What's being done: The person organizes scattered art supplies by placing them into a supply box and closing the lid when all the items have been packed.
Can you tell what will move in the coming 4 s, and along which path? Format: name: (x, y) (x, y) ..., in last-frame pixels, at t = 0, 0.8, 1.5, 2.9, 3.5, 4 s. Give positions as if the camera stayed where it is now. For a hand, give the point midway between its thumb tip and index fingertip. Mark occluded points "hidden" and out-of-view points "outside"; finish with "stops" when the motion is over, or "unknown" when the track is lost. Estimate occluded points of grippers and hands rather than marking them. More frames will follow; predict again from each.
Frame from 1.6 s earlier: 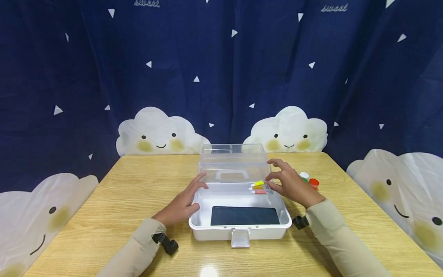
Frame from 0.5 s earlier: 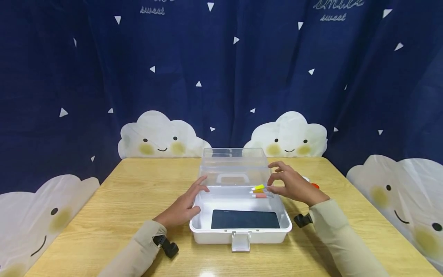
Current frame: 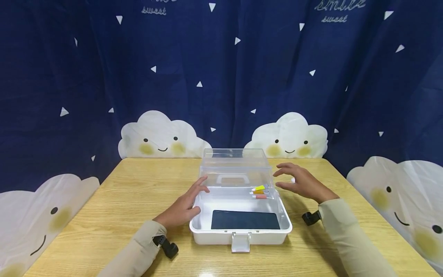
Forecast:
right hand: (277, 180) (287, 180) (289, 179) (294, 185) stops

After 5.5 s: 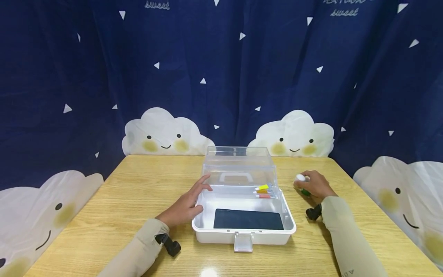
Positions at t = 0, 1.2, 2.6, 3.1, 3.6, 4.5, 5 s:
white-lidded paint jar: (300, 178) (287, 160) (272, 160) (270, 161) stops
right hand: (298, 180) (287, 160) (271, 161) stops

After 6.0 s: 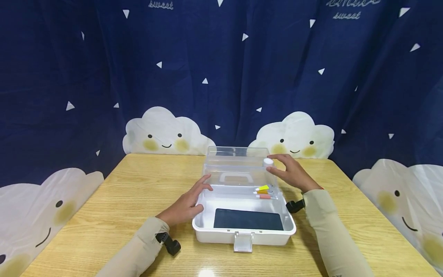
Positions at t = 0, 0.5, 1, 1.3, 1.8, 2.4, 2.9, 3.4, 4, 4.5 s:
right hand: (269, 163) (278, 161) (288, 160) (292, 160) (297, 163) (302, 167) (303, 172) (304, 179) (302, 184) (303, 188)

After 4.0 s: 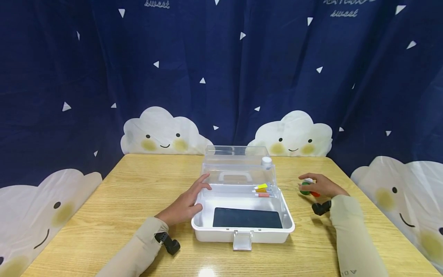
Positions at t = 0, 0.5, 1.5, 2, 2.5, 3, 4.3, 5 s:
green paint jar: (305, 187) (306, 187) (305, 187) (306, 187) (305, 187) (305, 185) (296, 164) (284, 156)
right hand: (301, 182) (301, 186) (304, 189) (305, 189) (304, 189) (304, 186) (296, 164) (284, 156)

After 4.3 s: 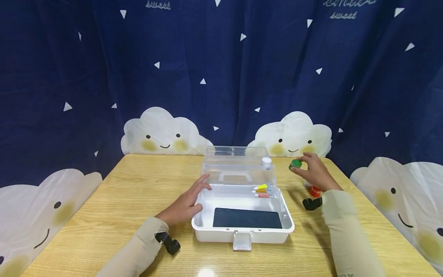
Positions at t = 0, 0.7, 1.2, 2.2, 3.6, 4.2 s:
green paint jar: (296, 165) (284, 156) (273, 155) (254, 159) stops
right hand: (296, 165) (284, 157) (273, 155) (254, 160) stops

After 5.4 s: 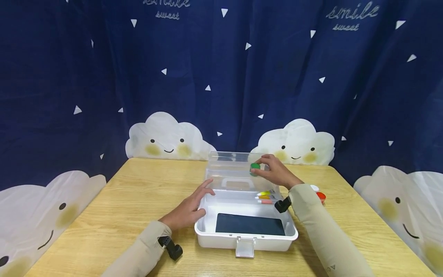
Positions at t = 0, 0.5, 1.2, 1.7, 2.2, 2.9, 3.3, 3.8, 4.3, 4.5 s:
right hand: (254, 169) (254, 169) (254, 169) (262, 166) (276, 168) (301, 171) (305, 174) (311, 180) (311, 185) (311, 186)

